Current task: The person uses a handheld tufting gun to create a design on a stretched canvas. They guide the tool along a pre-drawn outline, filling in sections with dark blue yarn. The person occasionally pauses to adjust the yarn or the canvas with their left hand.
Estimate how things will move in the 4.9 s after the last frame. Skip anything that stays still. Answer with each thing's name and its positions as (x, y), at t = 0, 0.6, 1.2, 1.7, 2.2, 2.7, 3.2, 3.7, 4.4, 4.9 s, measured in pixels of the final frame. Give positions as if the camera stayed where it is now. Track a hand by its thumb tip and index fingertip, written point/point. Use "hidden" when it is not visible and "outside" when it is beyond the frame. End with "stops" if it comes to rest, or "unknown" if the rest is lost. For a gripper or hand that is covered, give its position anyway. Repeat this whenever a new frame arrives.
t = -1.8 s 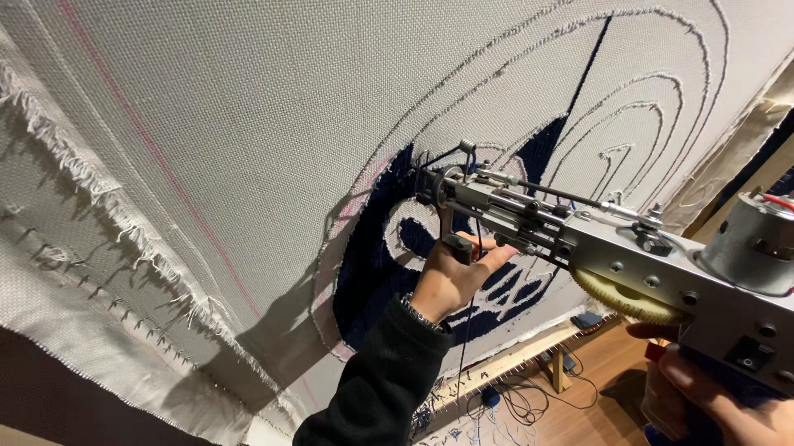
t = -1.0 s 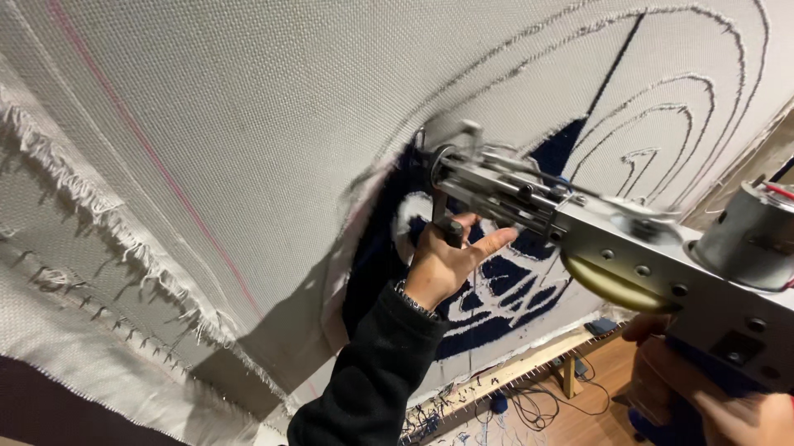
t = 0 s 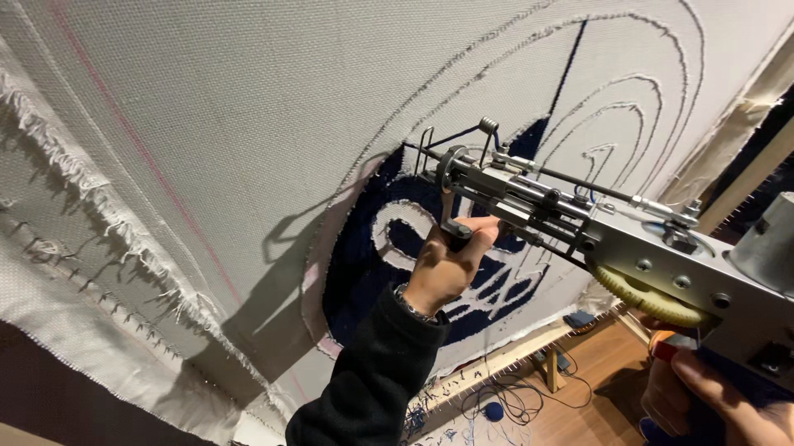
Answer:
silver and blue tufting gun: (672, 266) (770, 295) outside (727, 289) (724, 290) (686, 276) (648, 265) (636, 261) (582, 237) (583, 238)
left hand: (494, 238)/(503, 225) (550, 253)/(560, 257) (563, 256)/(544, 286) (542, 267)/(548, 277) (540, 272)/(548, 282) (503, 278)/(503, 296) (502, 276)/(473, 298) (499, 277)/(468, 297) (470, 239)/(474, 239) (467, 236)/(460, 215)
right hand: (737, 359)/(694, 342) (770, 400)/(711, 347) (782, 410)/(729, 361) (723, 384)/(679, 350) (722, 384)/(678, 349) (696, 374)/(656, 341) (662, 359)/(622, 323) (652, 350)/(618, 323) (593, 319)/(606, 335) (589, 310)/(576, 308)

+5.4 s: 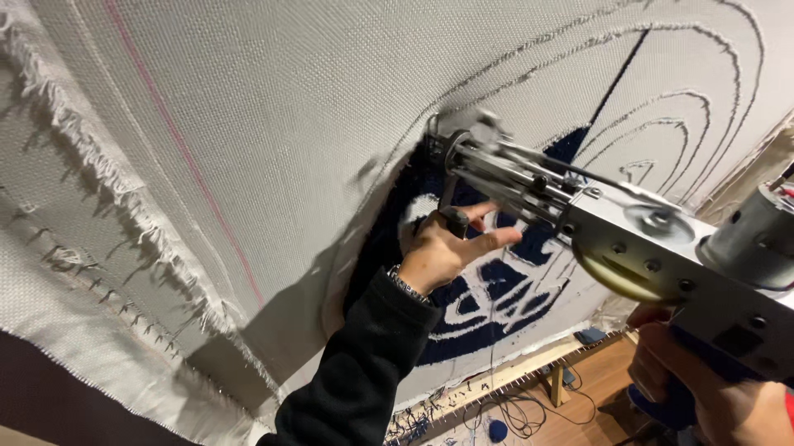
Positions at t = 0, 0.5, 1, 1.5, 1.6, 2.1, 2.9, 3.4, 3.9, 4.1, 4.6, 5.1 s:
silver and blue tufting gun: (649, 253) (670, 260) outside (738, 295) (727, 290) (704, 286) (635, 245) (649, 233) (675, 237) (686, 233) (774, 266) outside
left hand: (515, 238)/(487, 252) (524, 226)/(520, 238) (586, 235)/(568, 238) (561, 273)/(560, 284) (559, 271)/(556, 287) (552, 275)/(512, 296) (525, 242)/(513, 242) (528, 229)/(509, 212) (531, 225)/(484, 248) (526, 225)/(498, 229) (576, 241)/(573, 235) (616, 248)/(605, 243)
right hand: (646, 332)/(630, 327) (661, 344)/(638, 318) (748, 398)/(726, 413) (749, 393)/(696, 358) (748, 392)/(692, 352) (721, 386)/(677, 352) (651, 335)/(629, 326) (657, 328)/(634, 317) (672, 326)/(636, 300) (693, 331)/(658, 306) (779, 374)/(729, 345) outside/(793, 349)

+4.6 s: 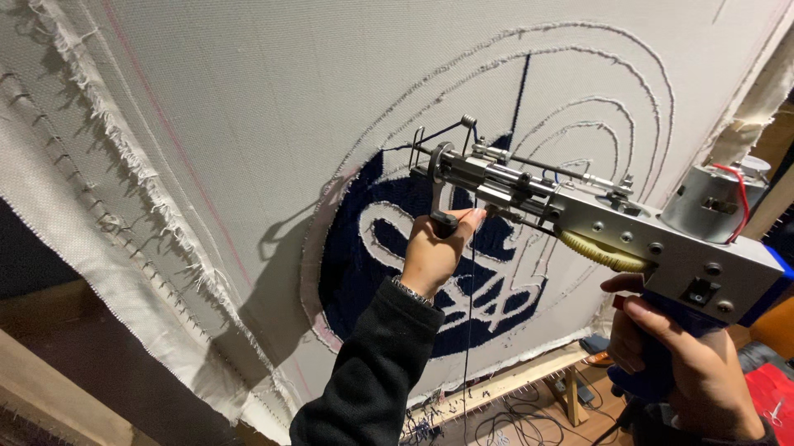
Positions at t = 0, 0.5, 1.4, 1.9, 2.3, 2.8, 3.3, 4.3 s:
silver and blue tufting gun: (624, 225) (676, 222) (633, 224) (583, 218) (564, 216) (544, 211) (518, 201) (539, 187)
left hand: (481, 219)/(487, 217) (507, 220)/(509, 221) (484, 243)/(484, 242) (468, 241)/(469, 243) (464, 238)/(466, 238) (456, 229)/(457, 233) (442, 215)/(439, 219) (445, 198)/(444, 201)
right hand: (631, 311)/(605, 295) (682, 305)/(647, 292) (656, 303)/(625, 299) (606, 303)/(586, 295) (584, 296)/(568, 293) (559, 291)/(549, 284) (530, 270)/(525, 272) (544, 262)/(528, 245)

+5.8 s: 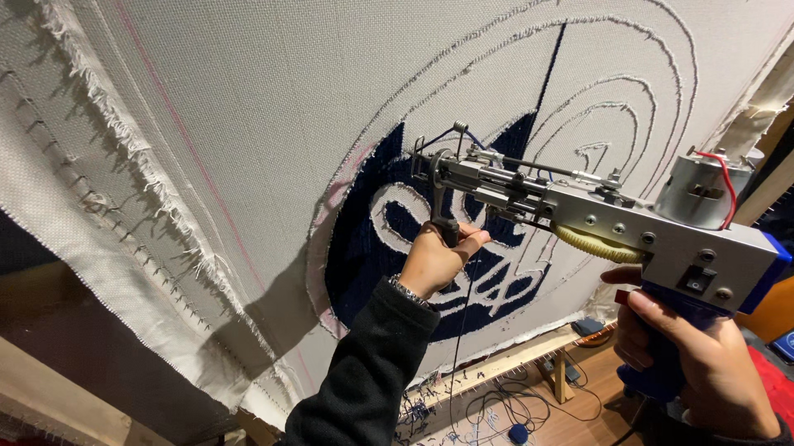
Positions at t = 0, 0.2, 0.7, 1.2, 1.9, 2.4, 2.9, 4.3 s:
silver and blue tufting gun: (617, 219) (607, 216) (560, 194) (561, 190) (578, 168) (643, 211) (686, 247) (690, 270)
left hand: (485, 241)/(484, 246) (481, 239)/(479, 243) (464, 217)/(461, 221) (460, 208)/(451, 196) (468, 193)/(428, 210) (445, 223)/(422, 190) (413, 212)/(404, 152) (411, 137)/(409, 129)
right hand: (633, 302)/(603, 282) (624, 297)/(595, 280) (571, 270)/(552, 255) (572, 266)/(561, 271) (590, 253)/(573, 254) (650, 299)/(617, 282) (689, 335)/(642, 308) (696, 360)/(651, 330)

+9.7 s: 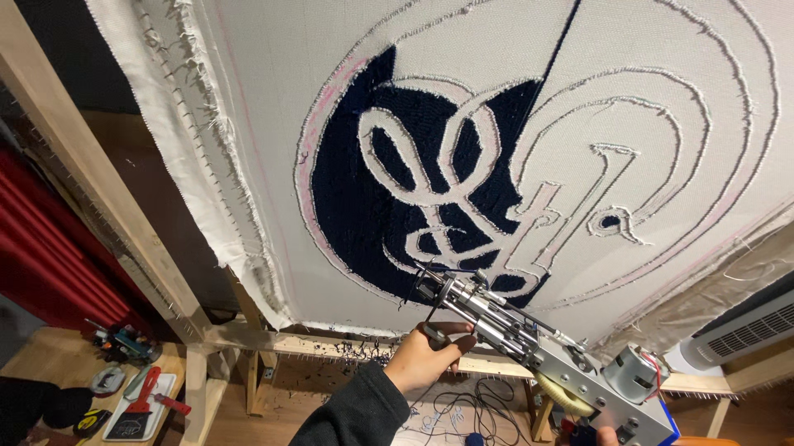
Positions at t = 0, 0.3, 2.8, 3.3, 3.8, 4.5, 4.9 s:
silver and blue tufting gun: (573, 378) (587, 381) (621, 400) (605, 397) (571, 377) (526, 329) (512, 308)
left hand: (472, 345)/(476, 334) (475, 348)/(481, 345) (497, 364)/(507, 370) (481, 379)/(492, 376) (437, 339)/(438, 349) (395, 259)/(404, 273) (399, 243)/(413, 250)

